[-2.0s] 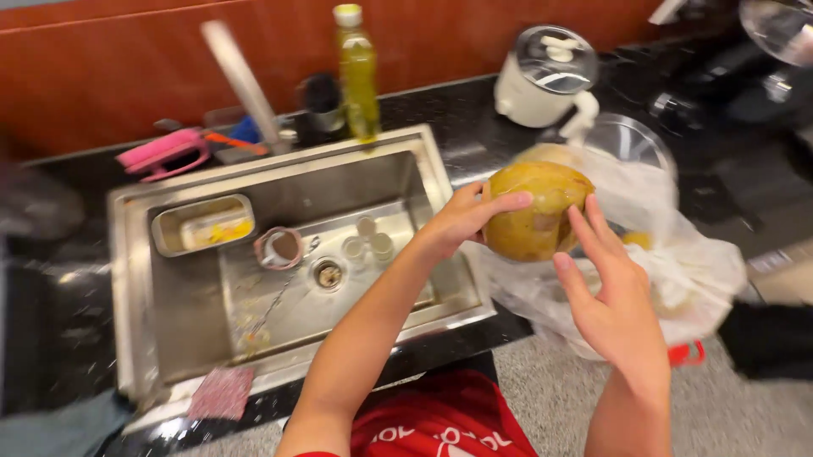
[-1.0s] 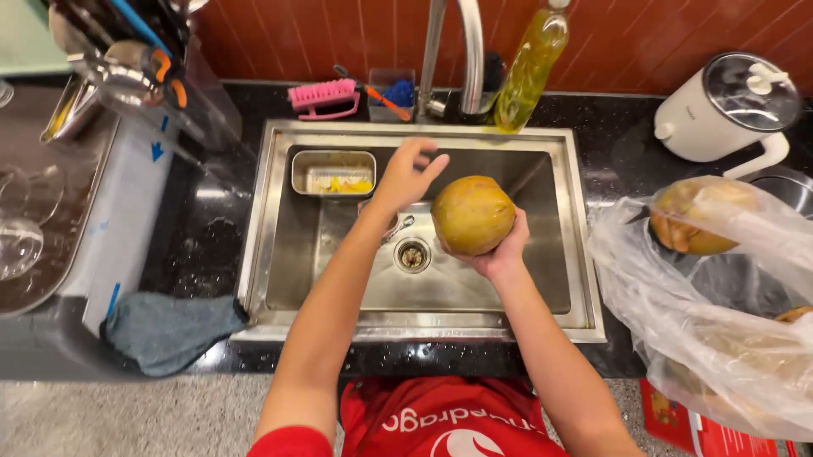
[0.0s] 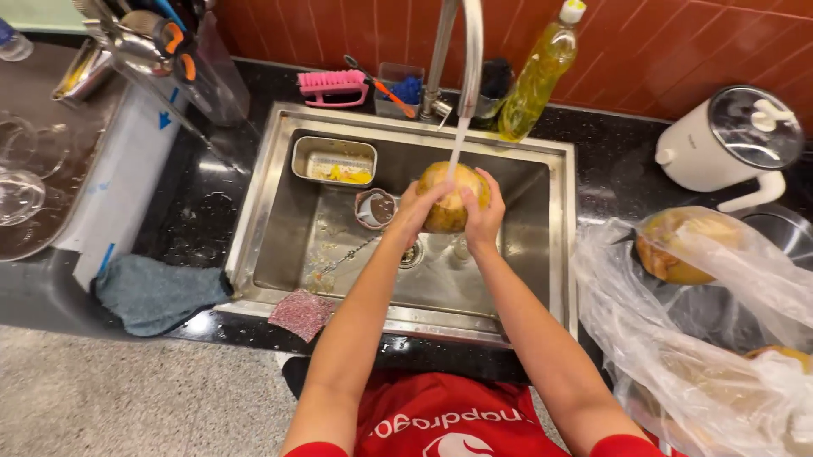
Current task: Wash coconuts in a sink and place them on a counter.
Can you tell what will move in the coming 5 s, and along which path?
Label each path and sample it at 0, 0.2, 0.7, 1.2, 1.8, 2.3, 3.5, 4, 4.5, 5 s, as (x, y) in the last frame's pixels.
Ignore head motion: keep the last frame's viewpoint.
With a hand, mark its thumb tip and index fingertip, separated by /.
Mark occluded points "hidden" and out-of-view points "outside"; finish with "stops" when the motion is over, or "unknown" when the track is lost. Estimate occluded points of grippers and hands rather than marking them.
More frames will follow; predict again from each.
yellow-green coconut: (450, 197) (456, 189) (452, 184) (453, 186) (442, 202) (464, 191) (462, 209) (479, 232) (428, 239) (297, 234)
left hand: (447, 183)/(438, 186) (467, 202)/(424, 153) (441, 161)/(413, 168) (448, 175)/(428, 157) (431, 163)/(443, 177) (458, 173)/(445, 152) (436, 156)/(428, 146) (429, 105)/(446, 107) (409, 171)/(430, 193) (280, 257)/(247, 171)
right hand: (468, 189)/(477, 171) (493, 164)/(456, 171) (463, 180)/(477, 165) (494, 160)/(464, 163) (442, 202)/(458, 168) (494, 159)/(468, 162) (504, 180)/(466, 184) (530, 215)/(486, 207) (469, 241)/(459, 221) (328, 210)/(343, 184)

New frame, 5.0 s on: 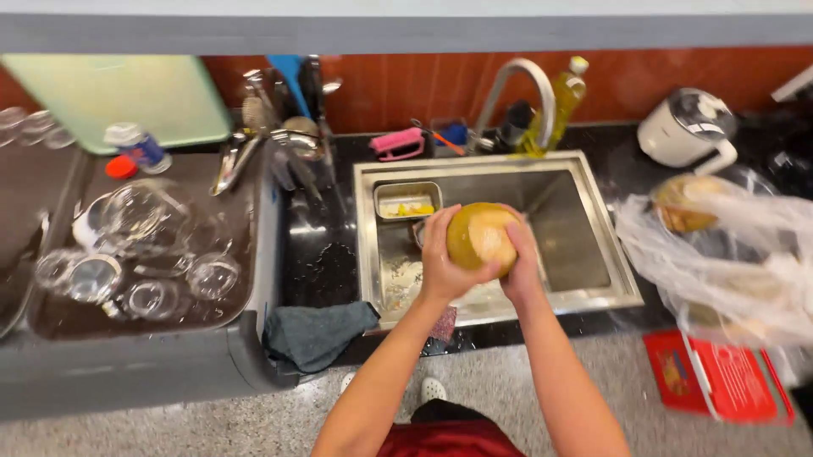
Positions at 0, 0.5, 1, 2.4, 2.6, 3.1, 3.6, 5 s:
yellow-green coconut: (484, 240) (421, 308) outside outside outside outside outside hidden
left hand: (495, 252)/(458, 203) (415, 311)/(380, 277) outside outside outside outside outside (492, 311)/(498, 307)
right hand: (510, 217)/(497, 202) (440, 279)/(432, 266) outside/(41, 413) outside outside outside outside (519, 303)/(510, 295)

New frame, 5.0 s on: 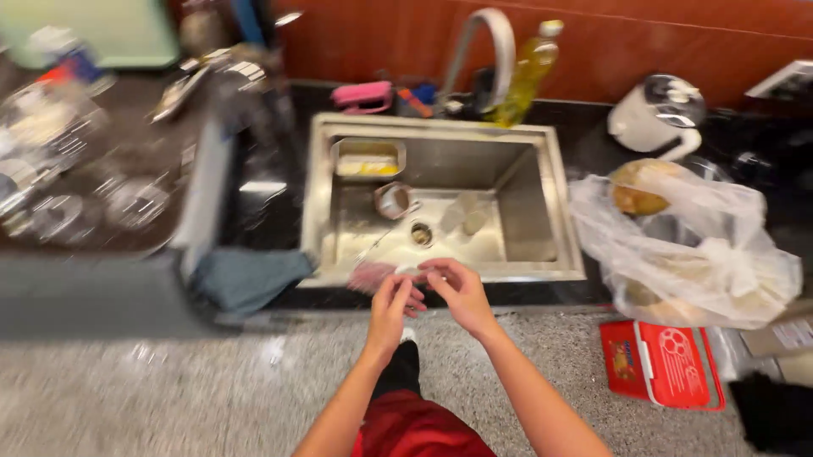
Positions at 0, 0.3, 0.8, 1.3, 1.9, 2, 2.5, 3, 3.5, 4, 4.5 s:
yellow-green coconut: (645, 187) (645, 187) (652, 175) (674, 168) (526, 163) (510, 162) (477, 154) (472, 175) (473, 167) (477, 157) (484, 158)
left hand: (406, 279)/(416, 277) (568, 238)/(566, 242) (676, 197)/(610, 169) (705, 174)/(644, 146) (526, 178)/(515, 132) (501, 158)/(503, 133) (460, 110)/(457, 101) (460, 150)/(457, 167) (439, 163)/(458, 155) (463, 153)/(452, 134) (480, 179)/(475, 149)
right hand: (432, 273)/(425, 264) (605, 228)/(599, 222) (673, 187)/(674, 176) (687, 180)/(689, 173) (547, 157)/(531, 154) (543, 153)/(513, 147) (508, 139)/(475, 142) (475, 162)/(485, 157) (489, 169)/(495, 135) (496, 142)/(471, 146) (507, 151)/(480, 146)

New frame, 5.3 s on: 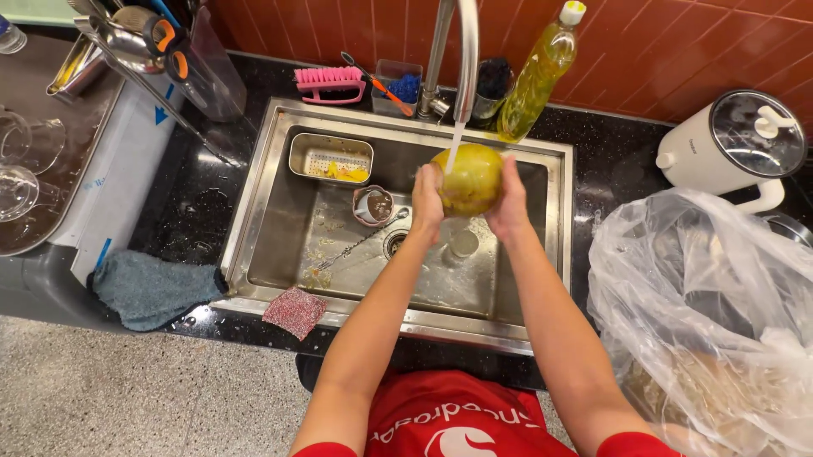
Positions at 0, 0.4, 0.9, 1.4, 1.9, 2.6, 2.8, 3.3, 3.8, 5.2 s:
yellow-green coconut: (467, 179) (420, 189) (457, 189) (470, 219) (458, 227) (419, 269) (378, 287) (78, 355) outside outside
left hand: (424, 170)/(438, 169) (408, 177)/(386, 164) (430, 162)/(443, 164) (445, 111)/(450, 114) (438, 108)/(433, 113) (376, 258)/(385, 240) (312, 258)/(348, 255) outside/(14, 369) outside outside
right hand: (514, 157)/(479, 154) (458, 165)/(435, 163) (474, 186)/(483, 154) (518, 213)/(477, 204) (497, 216)/(460, 206) (407, 289)/(449, 242) (330, 344)/(371, 276) outside outside outside

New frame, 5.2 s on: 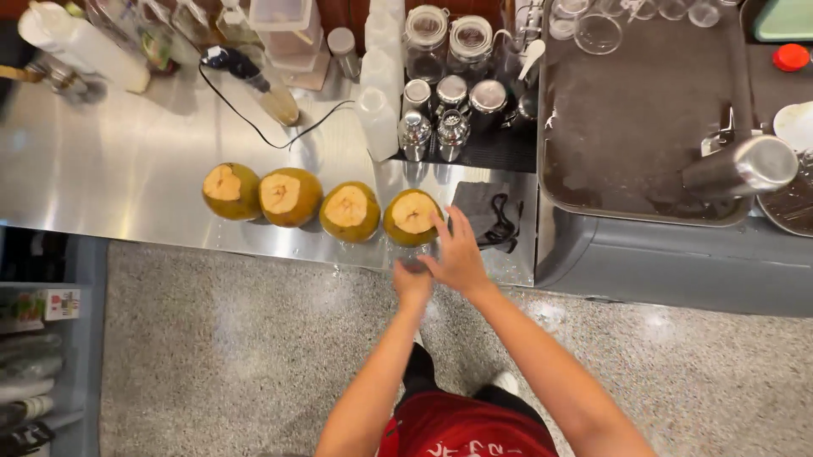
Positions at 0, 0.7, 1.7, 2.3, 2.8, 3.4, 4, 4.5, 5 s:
left hand: (431, 262)/(412, 258) outside outside outside outside outside outside outside outside
right hand: (420, 258)/(434, 214) outside outside outside outside outside outside outside outside

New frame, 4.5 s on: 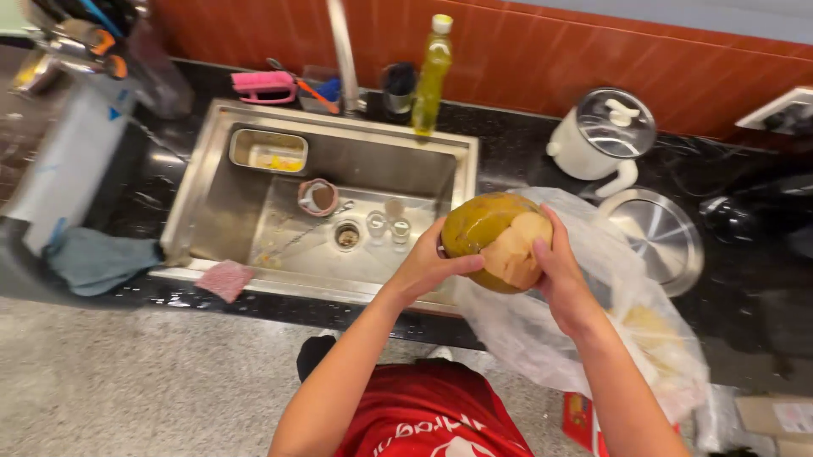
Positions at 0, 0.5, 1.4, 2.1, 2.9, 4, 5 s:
yellow-green coconut: (497, 241) (380, 229) (387, 193) (393, 176) (383, 170) (386, 174) (404, 192)
metal faucet handle: (360, 104) (360, 104) (354, 93) (328, 98) stops
left hand: (478, 256)/(475, 222) (337, 231)/(335, 189) (375, 104)/(376, 83) (343, 142)/(361, 151) (336, 134)/(363, 142) (334, 150)/(362, 151) (374, 152)/(390, 162)
right hand: (539, 239)/(543, 207) (364, 233)/(389, 206) (390, 184)/(365, 167) (395, 157)/(376, 159) (342, 177)/(361, 133) (353, 162)/(378, 130) (376, 182)/(396, 157)

